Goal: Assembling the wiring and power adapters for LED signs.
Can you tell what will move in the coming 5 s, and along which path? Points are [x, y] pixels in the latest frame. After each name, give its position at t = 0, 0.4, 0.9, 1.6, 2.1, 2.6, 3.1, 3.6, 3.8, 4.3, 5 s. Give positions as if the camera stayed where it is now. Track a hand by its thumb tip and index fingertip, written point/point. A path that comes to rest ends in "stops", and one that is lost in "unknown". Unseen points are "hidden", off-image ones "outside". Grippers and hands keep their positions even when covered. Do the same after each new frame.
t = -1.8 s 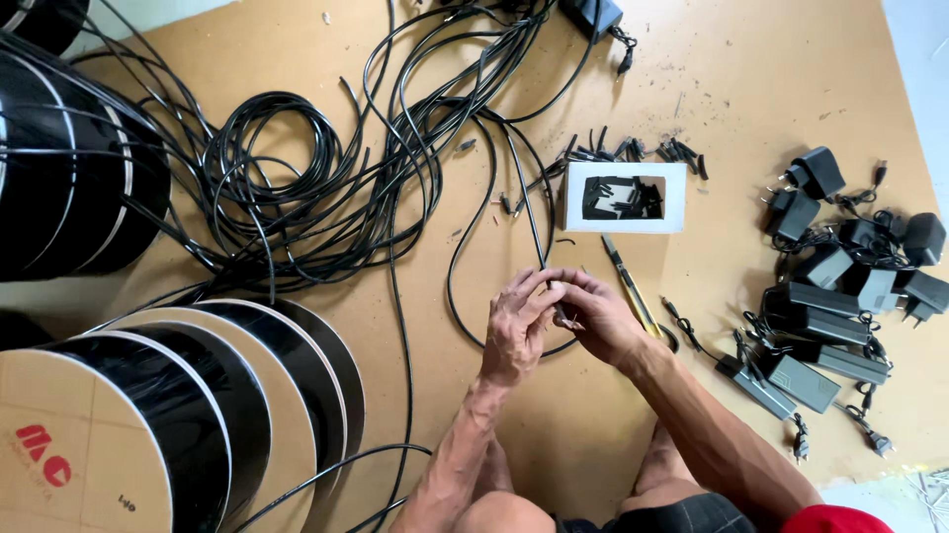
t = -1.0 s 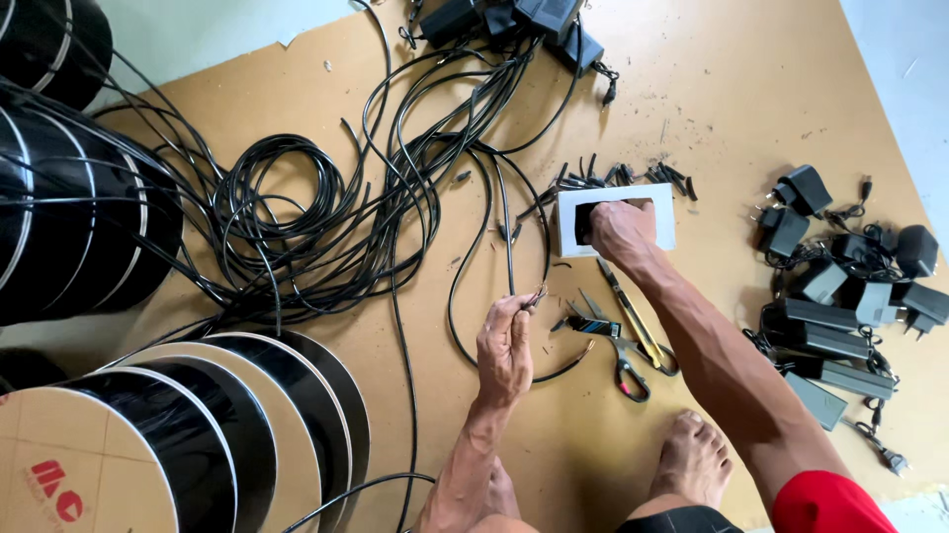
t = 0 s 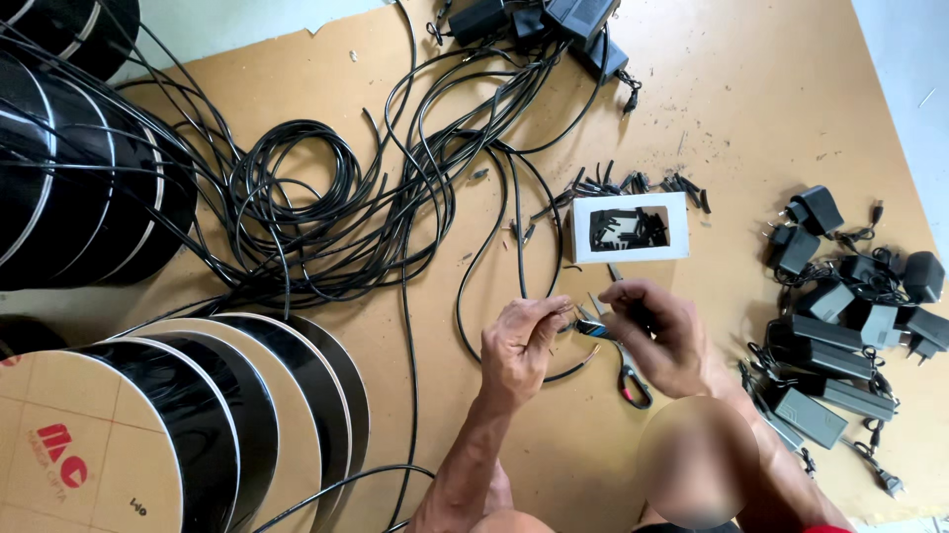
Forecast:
black cable with stripped end: [523, 289] [511, 294] stops
black heat-shrink tube piece: [609, 263] [597, 286] [577, 323] stops
left hand: [563, 316]/[567, 301] [563, 326]/[566, 323] [566, 328]/[569, 329] [556, 321]/[560, 322] stops
right hand: [606, 317]/[599, 298] [579, 320]/[571, 318] [590, 325]/[598, 333] [587, 310]/[582, 313] [589, 330]/[573, 295] [585, 327]/[576, 301] [580, 329]/[577, 299] [585, 324]/[579, 303] stops

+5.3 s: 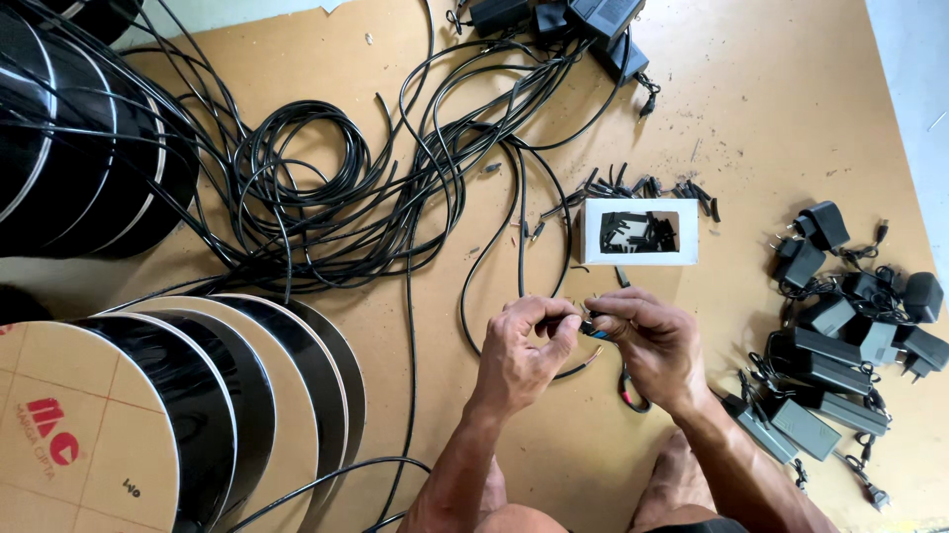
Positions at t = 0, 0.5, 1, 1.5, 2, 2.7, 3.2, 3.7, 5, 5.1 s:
black cable with stripped end: [522, 287] [519, 288] [516, 290] [519, 287] [524, 283] [530, 278] [526, 272] [529, 263] [537, 282] [539, 281]
left hand: [578, 318]/[580, 320] [577, 324]/[578, 326] [579, 324]/[582, 323] [580, 339]/[578, 299] [584, 340]/[580, 296] [581, 330]/[579, 311] [577, 331]/[572, 299] [579, 332]/[578, 284] [588, 322]/[595, 314] [587, 323]/[593, 309]
right hand: [591, 317]/[588, 305] [590, 321]/[585, 310] [591, 322]/[585, 310] [594, 333]/[587, 327] [595, 337]/[586, 329] [598, 312]/[592, 313] [597, 321]/[585, 325] [601, 320]/[581, 321] [601, 316]/[594, 317] [603, 316]/[595, 319]

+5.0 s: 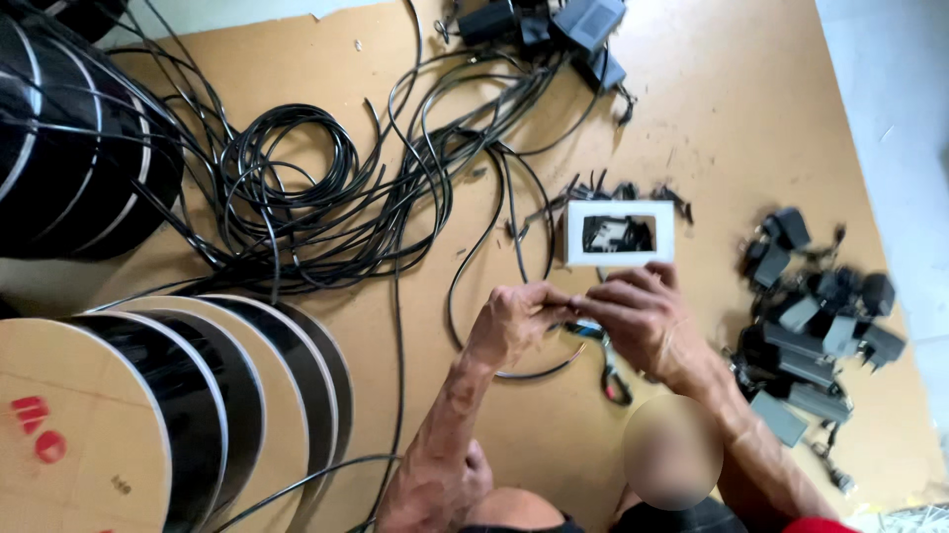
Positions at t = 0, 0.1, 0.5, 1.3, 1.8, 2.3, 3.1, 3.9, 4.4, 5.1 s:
black cable with stripped end: [523, 274] [525, 273] [527, 261] [525, 264] [525, 273] [529, 279] [518, 274] [567, 298] [567, 302] [517, 248]
black power adapter with bundled cord: [744, 414] [744, 414] [744, 414] [744, 414] [744, 414] [744, 414] [744, 414] [744, 414] [741, 379] [537, 317]
left hand: [571, 312]/[578, 304] [571, 313]/[577, 300] [575, 312]/[576, 300] [583, 314]/[584, 283] [562, 321]/[564, 304] [549, 312]/[550, 302] [519, 307]/[517, 290] [543, 327]/[551, 315] [552, 321]/[560, 318] [524, 298]/[526, 282]
right hand: [583, 305]/[577, 306] [586, 305]/[578, 308] [591, 301]/[576, 304] [581, 297]/[580, 291] [571, 314]/[563, 305] [628, 246]/[616, 237] [599, 245]/[590, 240] [749, 393]/[742, 372] [701, 365]/[706, 360] [527, 308]/[522, 298]

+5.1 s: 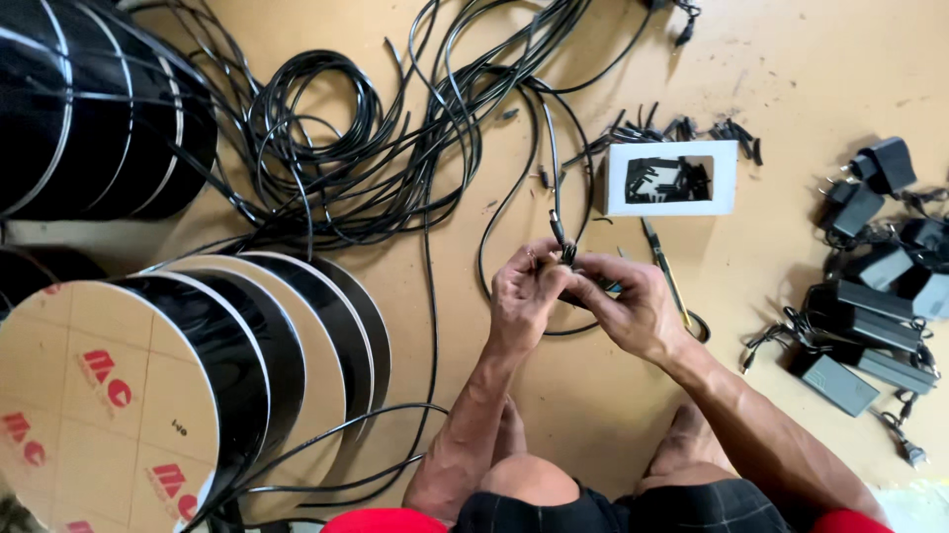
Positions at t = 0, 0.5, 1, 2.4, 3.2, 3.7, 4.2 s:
black cable with stripped end: [558, 207] [548, 230] [540, 233] [541, 234] [541, 243] stops
black power adapter with bundled cord: [575, 289] [572, 283] [559, 274] [561, 286] [559, 275] [557, 279] [565, 277]
scissors with black and red handles: [660, 334] [660, 334] [660, 334] [692, 316] [618, 313] [619, 312] [646, 264]
left hand: [562, 264]/[567, 246] [573, 263]/[573, 253] [565, 264]/[571, 258] [553, 258]/[556, 257] [585, 267]/[587, 266] [586, 272]/[587, 270] [589, 273]/[594, 270]
right hand: [566, 276]/[560, 265] [575, 250]/[573, 238] [594, 240]/[584, 239] [702, 340]/[707, 323] [608, 369]/[607, 309] [607, 359]/[605, 306] [597, 296]/[621, 255]

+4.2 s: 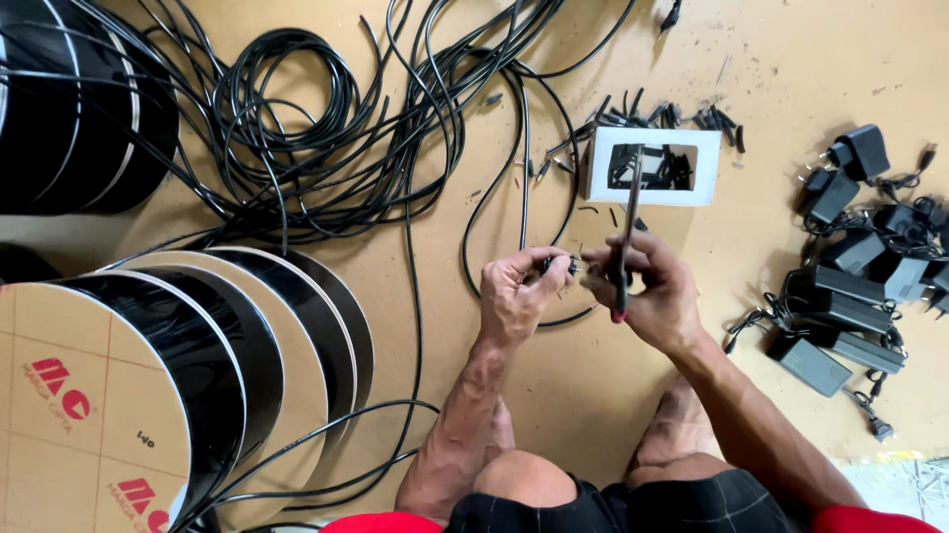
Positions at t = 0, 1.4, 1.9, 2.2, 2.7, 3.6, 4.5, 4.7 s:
black cable with stripped end: [523, 238] [526, 222] [520, 226] [526, 230] [527, 232] [534, 231] [506, 223] [530, 240]
scissors with black and red handles: [626, 252] [622, 275] [586, 236] stops
left hand: [570, 263]/[575, 260] [548, 249]/[564, 242] [552, 250]/[568, 245] [563, 255]/[577, 249] [559, 246]/[565, 248] [573, 268]/[556, 274] [548, 268]/[540, 236] [535, 291]/[494, 225]
right hand: [579, 286]/[601, 243] [619, 296]/[621, 279] [559, 269]/[559, 269] [570, 270]/[570, 271] [560, 281]/[560, 275] [596, 246]/[606, 239] [590, 246]/[590, 239] [589, 242]/[593, 230]

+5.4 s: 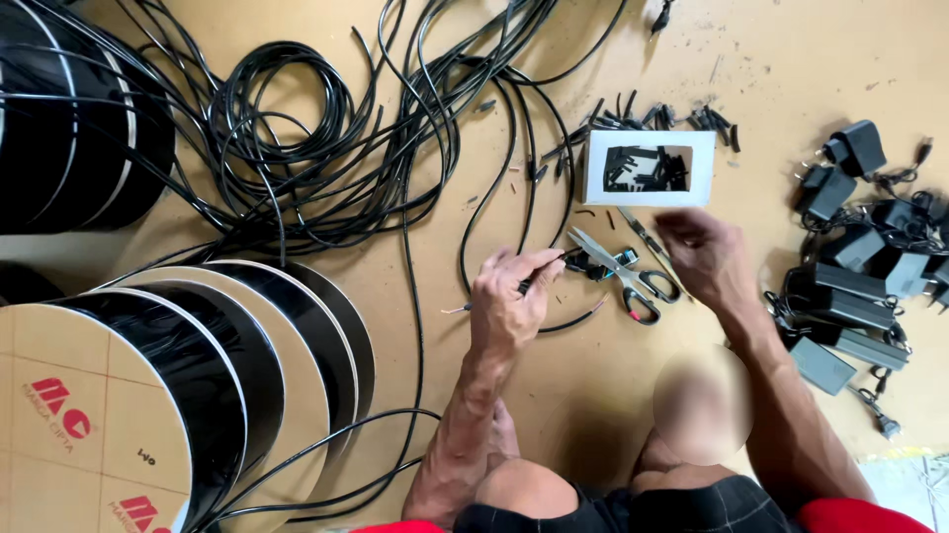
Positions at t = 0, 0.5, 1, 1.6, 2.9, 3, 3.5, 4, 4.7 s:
yellow utility knife: [649, 243] [658, 249] [614, 247] [631, 262] [590, 286] stops
left hand: [565, 265]/[566, 256] [555, 267]/[564, 261] [558, 273]/[561, 261] [569, 277]/[569, 272] [559, 277]/[564, 275] [559, 276]/[564, 274] [563, 280]/[565, 274] [564, 284]/[566, 277] [559, 288]/[566, 285]
right hand: [652, 231]/[652, 221] [657, 265]/[672, 249] [627, 266]/[608, 251] [586, 282]/[589, 263] [595, 293]/[583, 275] [596, 293]/[585, 276] [598, 291]/[585, 276] [595, 292]/[585, 281] [589, 292]/[581, 281]

